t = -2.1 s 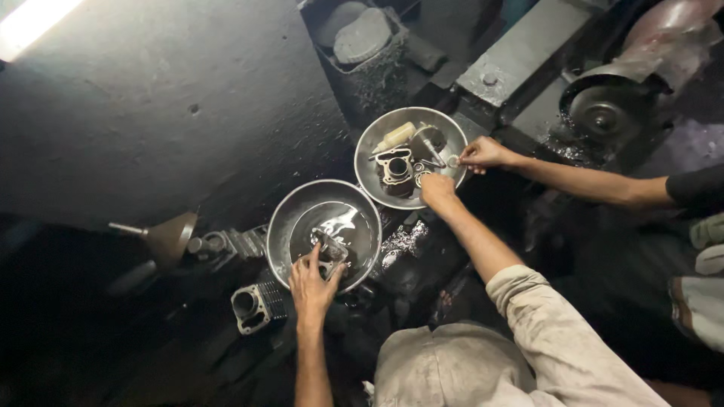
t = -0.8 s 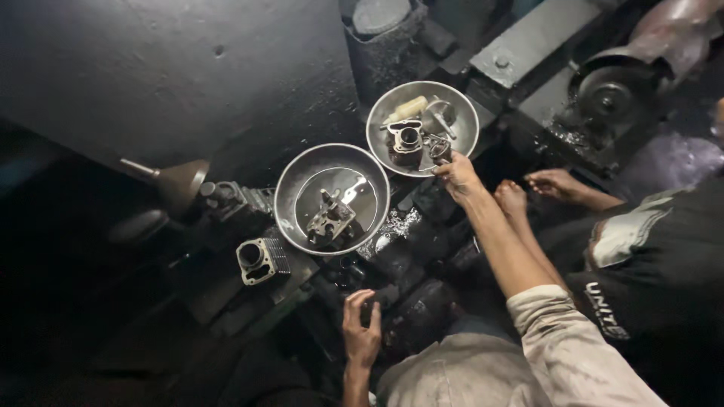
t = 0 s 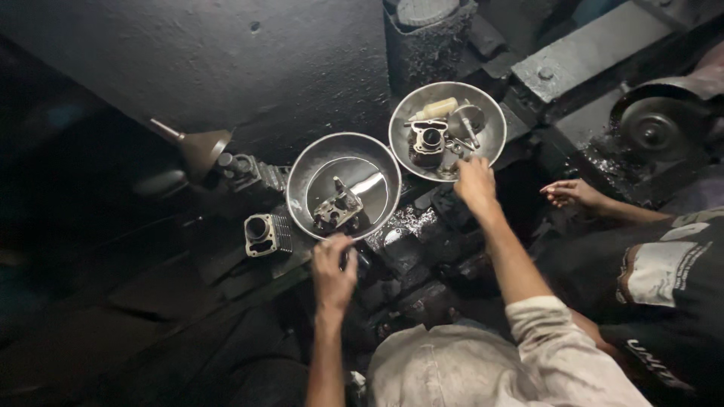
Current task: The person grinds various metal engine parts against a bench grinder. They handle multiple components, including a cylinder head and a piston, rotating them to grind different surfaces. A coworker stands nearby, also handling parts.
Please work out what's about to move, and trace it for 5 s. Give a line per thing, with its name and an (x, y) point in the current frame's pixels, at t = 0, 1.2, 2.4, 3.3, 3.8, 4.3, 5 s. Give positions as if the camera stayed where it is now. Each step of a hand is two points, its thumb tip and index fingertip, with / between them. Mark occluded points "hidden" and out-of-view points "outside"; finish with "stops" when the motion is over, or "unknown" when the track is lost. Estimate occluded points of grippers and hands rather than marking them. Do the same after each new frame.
metal cylinder head: (337, 210) (259, 223) (692, 265) (620, 208) (598, 205) (582, 188) (584, 188)
left hand: (354, 253)/(349, 241) (225, 246)/(243, 214) (670, 269)/(640, 228) (619, 196)/(597, 185) (598, 198)/(576, 185) (595, 165)/(576, 159) (602, 160)/(581, 155)
right hand: (461, 180)/(455, 167) (465, 333)/(457, 326) outside/(680, 238) (627, 210)/(607, 200) (600, 209)/(581, 201) (584, 197)/(562, 197) (588, 196)/(566, 205)

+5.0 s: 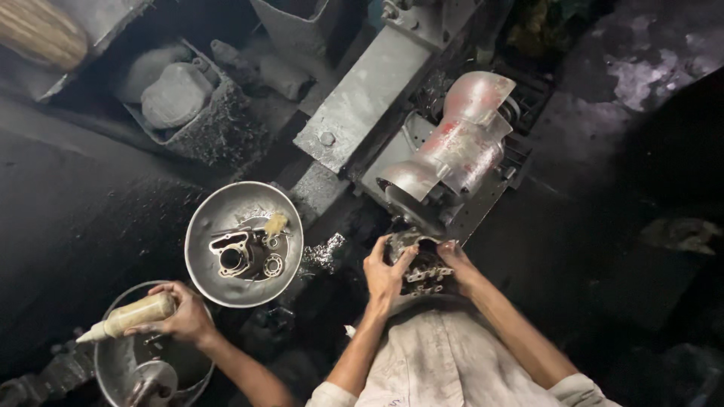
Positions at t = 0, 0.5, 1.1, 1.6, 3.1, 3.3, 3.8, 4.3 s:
metal cylinder head: (420, 265) (418, 262) (440, 264) (422, 266) (426, 264) (418, 261) (425, 265) (432, 256)
left hand: (413, 248)/(399, 239) (406, 249)/(393, 241) (425, 250)/(413, 242) (413, 249)/(398, 238) (413, 280)/(398, 252) (407, 262)/(397, 247) (412, 253)/(404, 244) (422, 243)/(416, 237)
right hand: (443, 242)/(435, 244) (441, 238)/(435, 235) (462, 242)/(457, 238) (444, 242)/(434, 240) (453, 268)/(446, 229) (439, 249)/(434, 233) (438, 247)/(437, 237) (449, 244)/(445, 233)

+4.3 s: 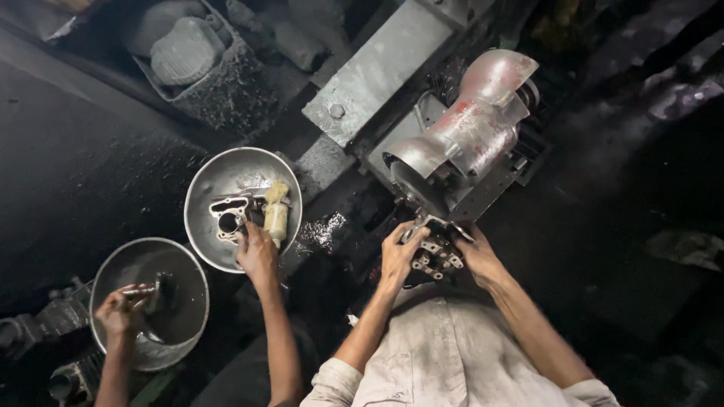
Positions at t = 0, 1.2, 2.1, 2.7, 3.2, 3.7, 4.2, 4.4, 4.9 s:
metal cylinder head: (434, 248) (237, 181) (257, 191) stops
round steel crankshaft half: (161, 292) (161, 292) (147, 250) (193, 273) (392, 253) (401, 253) (374, 286) (376, 290) (388, 281)
left hand: (427, 231)/(422, 225) (250, 184)/(207, 178) (177, 237)/(136, 230) (217, 260)/(203, 266) (237, 248)/(241, 240) (384, 279)/(371, 231) (356, 267)/(369, 243) (354, 280)/(365, 251) (377, 267)/(382, 247)
right hand: (453, 238)/(450, 228) (394, 291)/(385, 286) (395, 290)/(387, 286) (397, 296)/(387, 292) (433, 242)/(410, 239) (429, 257)/(427, 247) (408, 305)/(398, 300) (407, 310)/(412, 293) (425, 285)/(404, 261)

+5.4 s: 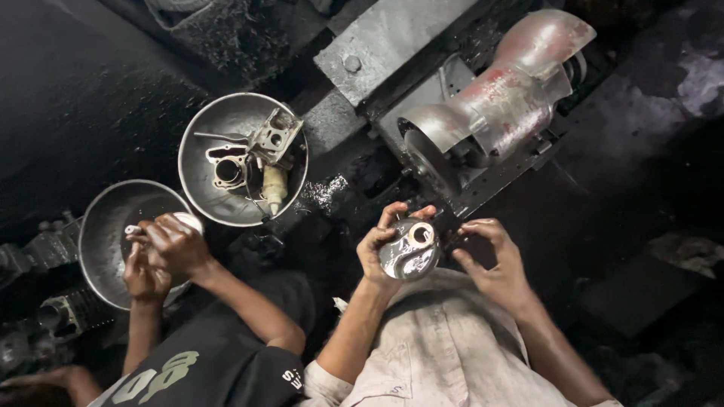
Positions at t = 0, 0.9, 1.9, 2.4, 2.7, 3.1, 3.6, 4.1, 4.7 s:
round steel crankshaft half: (408, 249) (466, 238) (470, 214) (450, 207) (440, 215) (434, 214) (434, 200) (438, 205) (440, 205)
left hand: (389, 231)/(403, 205) (441, 230)/(447, 222) (444, 216)/(445, 213) (433, 218)/(434, 219) (423, 231)/(425, 228) (425, 227)/(429, 211) (423, 203)/(431, 201) (422, 217)/(432, 214) (426, 214)/(434, 211)
right hand: (456, 254)/(467, 231) (465, 248)/(465, 223) (456, 230)/(474, 196) (455, 223)/(467, 190) (447, 229)/(451, 204) (429, 225)/(425, 214) (427, 204)/(423, 198) (426, 218)/(427, 207) (432, 216)/(433, 205)

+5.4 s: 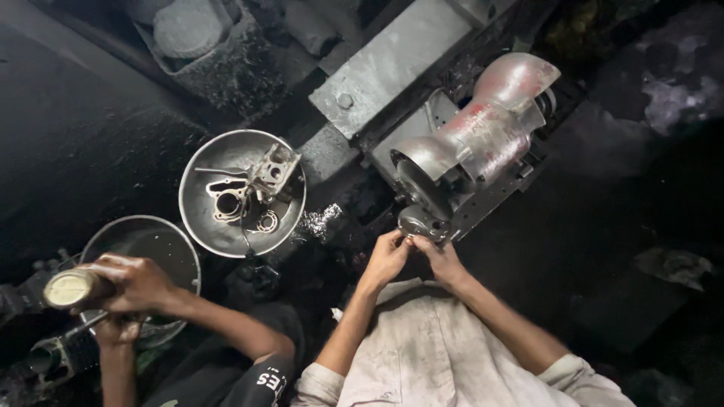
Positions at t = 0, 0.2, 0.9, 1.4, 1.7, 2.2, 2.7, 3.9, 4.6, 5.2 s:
round steel crankshaft half: (422, 225) (444, 229) (458, 251) (437, 242) (453, 233) (473, 241) (463, 236) (459, 235) stops
left hand: (414, 240)/(422, 239) (430, 236)/(436, 234) (436, 258)/(439, 245) (420, 245)/(419, 232) (437, 238)/(436, 232) (449, 258)/(457, 247) (450, 239)/(451, 221) (447, 234)/(445, 222) (441, 233)/(439, 226) (442, 234)/(450, 223)
right hand: (417, 240)/(412, 236) (436, 238)/(432, 232) (462, 264)/(461, 252) (443, 239)/(426, 245) (460, 234)/(448, 235) (454, 258)/(465, 239) (440, 248)/(460, 228) (443, 250)/(464, 221) stops

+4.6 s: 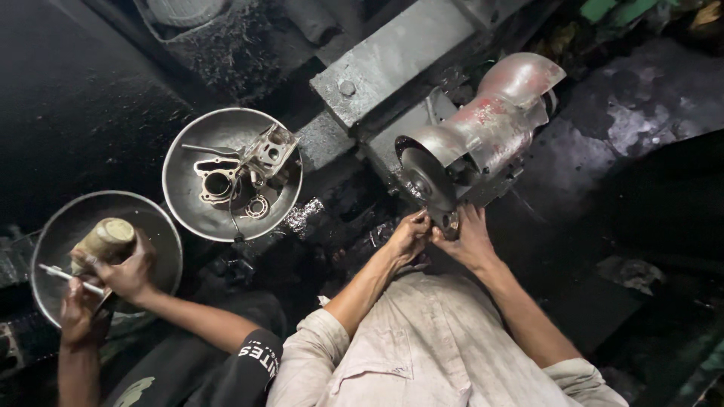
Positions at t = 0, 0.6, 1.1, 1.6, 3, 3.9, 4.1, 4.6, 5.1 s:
round steel crankshaft half: (445, 222) (449, 224) (447, 232) (463, 219) (445, 237) (447, 217) (444, 216) (450, 215) (438, 213)
left hand: (433, 224)/(431, 217) (434, 224)/(442, 213) (428, 240)/(438, 232) (435, 219)/(446, 219) (422, 248)/(426, 234) (429, 222)/(441, 221) (426, 221)/(438, 223) (436, 220)/(442, 223) (429, 218)/(434, 220)
right hand: (433, 234)/(455, 209) (435, 235)/(453, 210) (441, 250)/(451, 224) (453, 230)/(463, 206) (478, 253)/(446, 245) (450, 223)/(436, 221) (448, 224)/(436, 218) (453, 221)/(441, 221) (435, 218)/(426, 214)

